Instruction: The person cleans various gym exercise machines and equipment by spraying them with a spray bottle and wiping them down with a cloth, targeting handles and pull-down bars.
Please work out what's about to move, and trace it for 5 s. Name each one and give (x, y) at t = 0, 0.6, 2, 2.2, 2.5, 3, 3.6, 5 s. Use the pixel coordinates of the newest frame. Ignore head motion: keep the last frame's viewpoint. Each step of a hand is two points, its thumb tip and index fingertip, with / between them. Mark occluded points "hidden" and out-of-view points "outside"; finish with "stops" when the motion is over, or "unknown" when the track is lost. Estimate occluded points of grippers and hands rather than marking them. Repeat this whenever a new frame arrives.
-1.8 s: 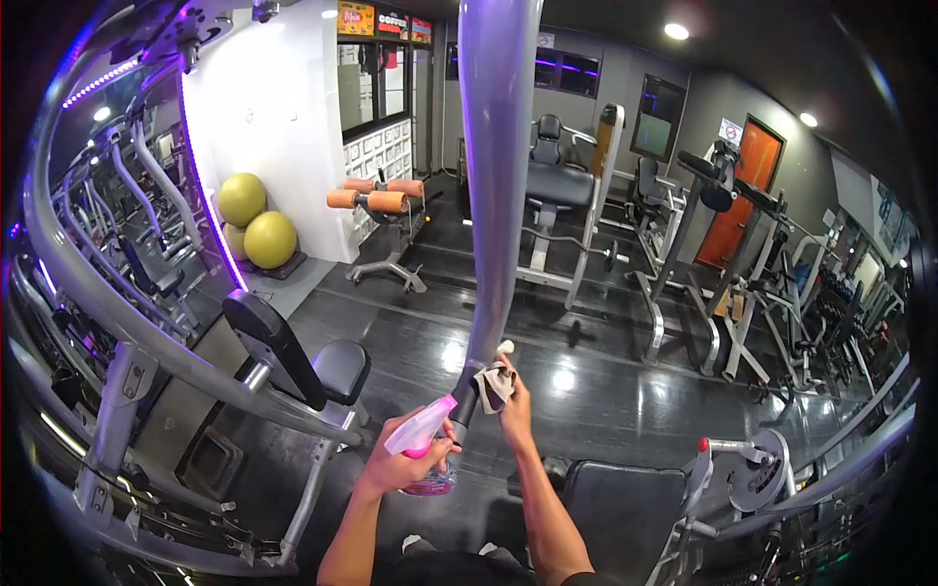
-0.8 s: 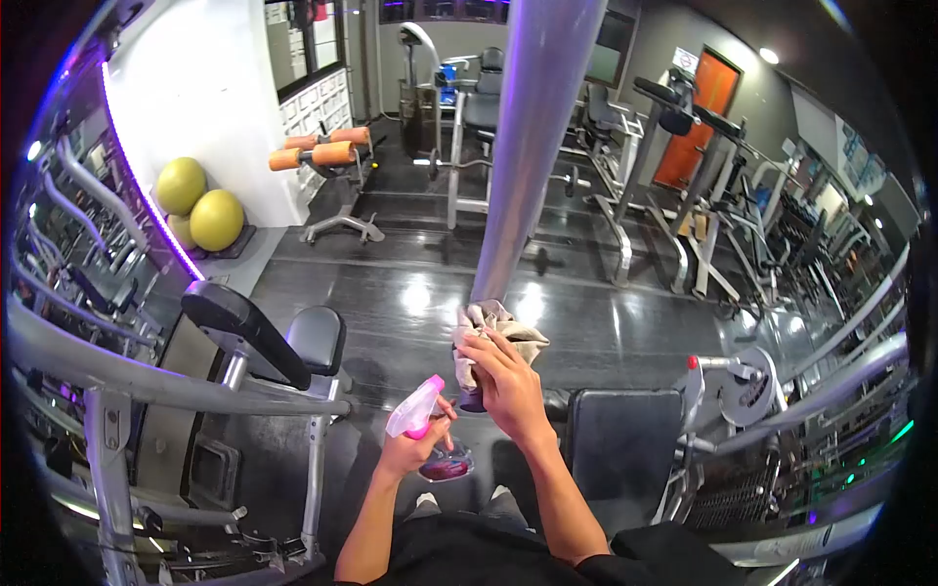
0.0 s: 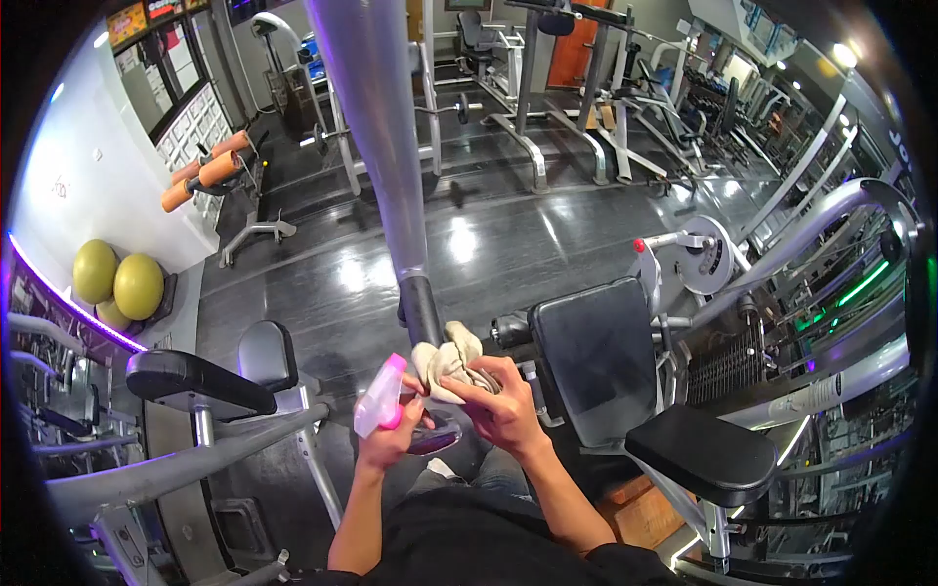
clear spray bottle with pink nozzle: (403, 416) (498, 421) (563, 198) (577, 195) (588, 194) (578, 201) (572, 170) (521, 291)
beige cleaning cloth: (453, 363) (523, 382) (608, 221) (614, 231) (608, 254) (577, 233) (556, 228) (492, 312)
left hand: (418, 403)/(415, 384) (518, 411)/(518, 399) (573, 197)/(576, 192) (585, 199)/(589, 196) (597, 197)/(600, 194) (585, 210)/(592, 207) (570, 175)/(575, 178) (519, 297)/(521, 301)
right hand: (461, 398)/(445, 381) (546, 363)/(528, 362) (629, 222)/(620, 222) (631, 233)/(627, 236) (612, 252)/(616, 258) (584, 241)/(573, 232) (552, 224)/(553, 230) (494, 313)/(489, 322)

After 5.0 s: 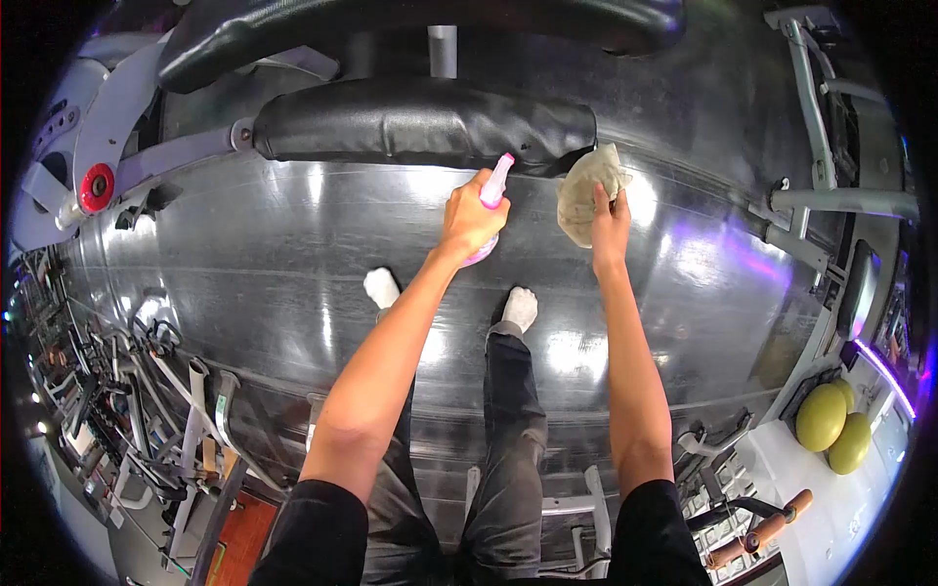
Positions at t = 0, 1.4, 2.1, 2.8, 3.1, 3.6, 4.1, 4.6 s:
clear spray bottle with pink nozzle: (485, 214) (326, 249) (309, 273) (311, 294) (335, 294) (300, 325) (305, 339) (296, 341)
beige cleaning cloth: (589, 193) (550, 138) (505, 85) (326, 120) (585, 113) (359, 114) (434, 157) (529, 205)
left hand: (499, 201)/(496, 190) (336, 238)/(335, 227) (317, 263)/(314, 246) (319, 282)/(315, 267) (344, 285)/(340, 268) (307, 317)/(299, 302) (312, 332)/(302, 317) (303, 335)/(292, 316)
right hand: (596, 185)/(602, 175) (533, 149)/(541, 132) (521, 105)/(514, 90) (330, 149)/(304, 142) (588, 143)/(579, 117) (336, 148)/(318, 118) (455, 186)/(440, 174) (508, 209)/(520, 187)

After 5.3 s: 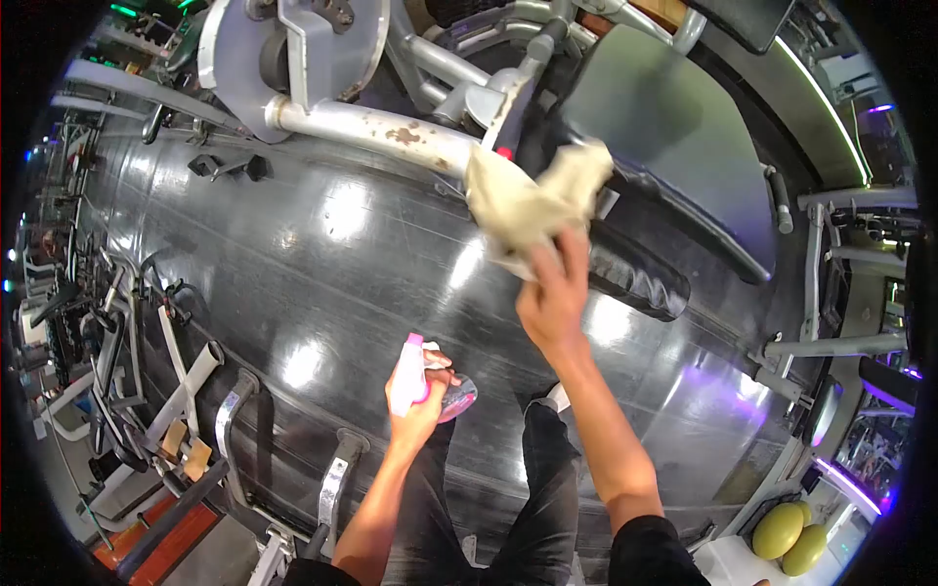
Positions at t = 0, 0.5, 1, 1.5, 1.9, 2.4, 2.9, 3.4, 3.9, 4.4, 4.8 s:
clear spray bottle with pink nozzle: (431, 382) (364, 364) (296, 343) (281, 318) (273, 287) (294, 270) (278, 231) (256, 219) (255, 209) (261, 216) (262, 199)
beige cleaning cloth: (535, 202) (366, 99) (382, 99) (372, 108) (372, 93) (412, 131) (446, 126) (444, 131) (400, 90) (500, 94) (474, 149)
left hand: (441, 375)/(439, 359) (377, 355)/(373, 336) (314, 333)/(308, 318) (299, 308)/(295, 290) (293, 278)/(289, 255) (310, 266)/(309, 240) (295, 230)/(299, 210) (276, 217)/(279, 198) (276, 210)/(281, 189) (278, 220)/(284, 202) (280, 202)/(286, 183)
right hand: (531, 265)/(521, 229) (385, 88)/(375, 72) (388, 98)/(386, 86) (386, 126)/(375, 115) (374, 139)/(352, 124) (377, 131)/(387, 127) (382, 120)/(387, 126) (386, 125)/(382, 122) (414, 105)/(414, 89) (487, 108)/(498, 106) (520, 94)/(518, 101)

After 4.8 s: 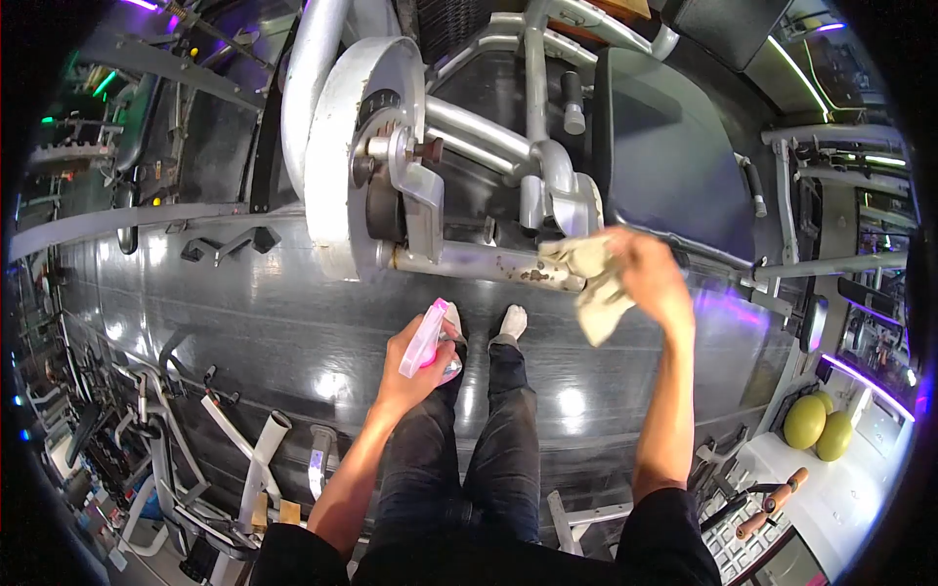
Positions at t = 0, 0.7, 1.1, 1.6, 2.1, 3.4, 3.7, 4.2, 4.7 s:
clear spray bottle with pink nozzle: (431, 349) (469, 359) (467, 359) (451, 383) (415, 394) (470, 353) (529, 337) (563, 368) (583, 370)
beige cleaning cloth: (591, 281) (599, 256) (591, 235) (610, 260) (313, 117) (300, 143) (277, 146) (323, 101) (329, 124)
left hand: (449, 346)/(450, 331) (488, 359)/(488, 343) (487, 357)/(486, 340) (469, 379)/(465, 362) (430, 380)/(421, 360) (480, 333)/(461, 324) (530, 314)/(509, 309) (562, 349)/(532, 344) (581, 351)/(548, 349)
right hand: (618, 239)/(608, 233) (606, 254)/(593, 241) (613, 212)/(602, 200) (633, 248)/(622, 234) (320, 188)/(301, 186) (395, 121)/(323, 150) (338, 127)/(295, 148) (357, 101)/(318, 112) (341, 114)/(309, 123)

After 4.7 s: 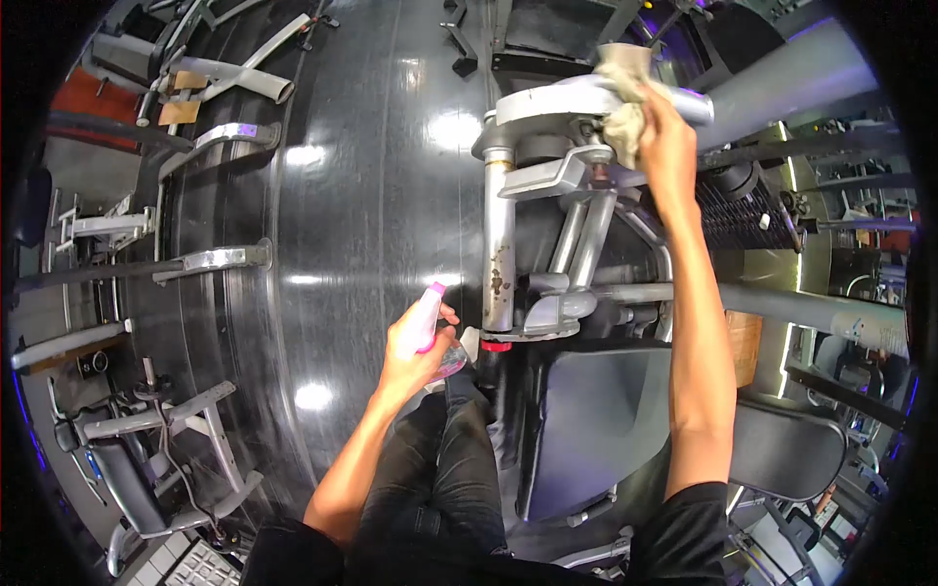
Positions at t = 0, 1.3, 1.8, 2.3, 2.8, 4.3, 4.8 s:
clear spray bottle with pink nozzle: (432, 335) (422, 376) (423, 395) (418, 396) (413, 398) (440, 390) (457, 394)
beige cleaning cloth: (624, 105) (538, 301) (539, 300) (542, 299) (542, 299) (541, 300) (559, 295)
left hand: (449, 330)/(449, 296) (435, 372)/(436, 347) (437, 390)/(437, 365) (433, 390)/(433, 368) (430, 395)/(431, 377) (457, 385)/(458, 367) (470, 391)/(472, 364)
right hand: (632, 113)/(625, 92) (551, 321)/(543, 311) (557, 307)/(558, 300) (560, 307)/(562, 303) (560, 308)/(562, 303) (551, 312)/(554, 299) (580, 306)/(579, 299)

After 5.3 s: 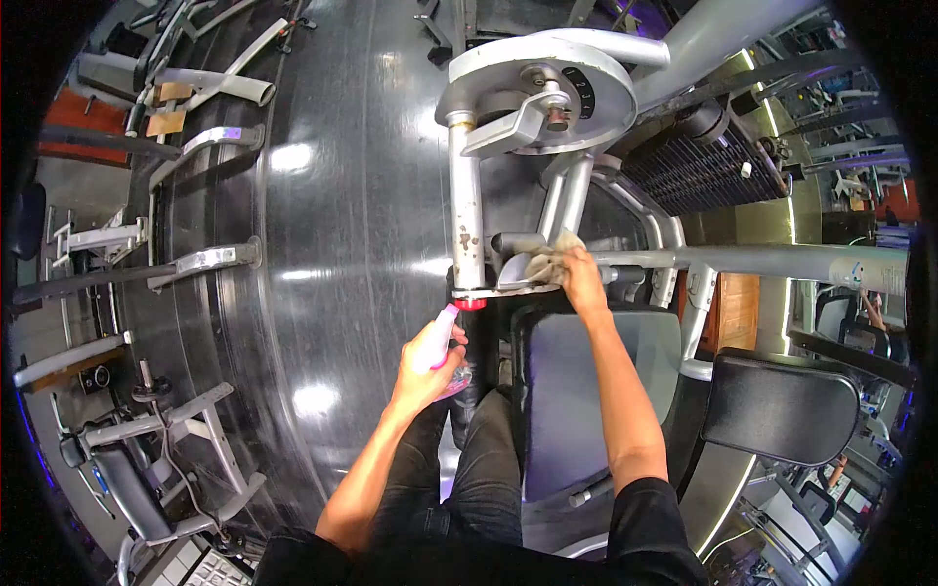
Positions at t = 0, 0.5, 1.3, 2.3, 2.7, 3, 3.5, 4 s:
beige cleaning cloth: (553, 259) (551, 258) (522, 140) (559, 248) (547, 270) (549, 269) (516, 267) (518, 224)
left hand: (458, 352)/(461, 327) (465, 356)/(468, 334) (458, 341)/(453, 299) (468, 360)/(468, 346) (469, 361)/(469, 345) (464, 352)/(464, 336) (455, 357)/(455, 340) (454, 360)/(456, 340)
right hand: (566, 268)/(551, 252) (567, 269)/(562, 258) (514, 173)/(508, 140) (571, 261)/(569, 241) (559, 279)/(547, 270) (564, 274)/(548, 267) (537, 275)/(518, 268) (528, 245)/(509, 232)

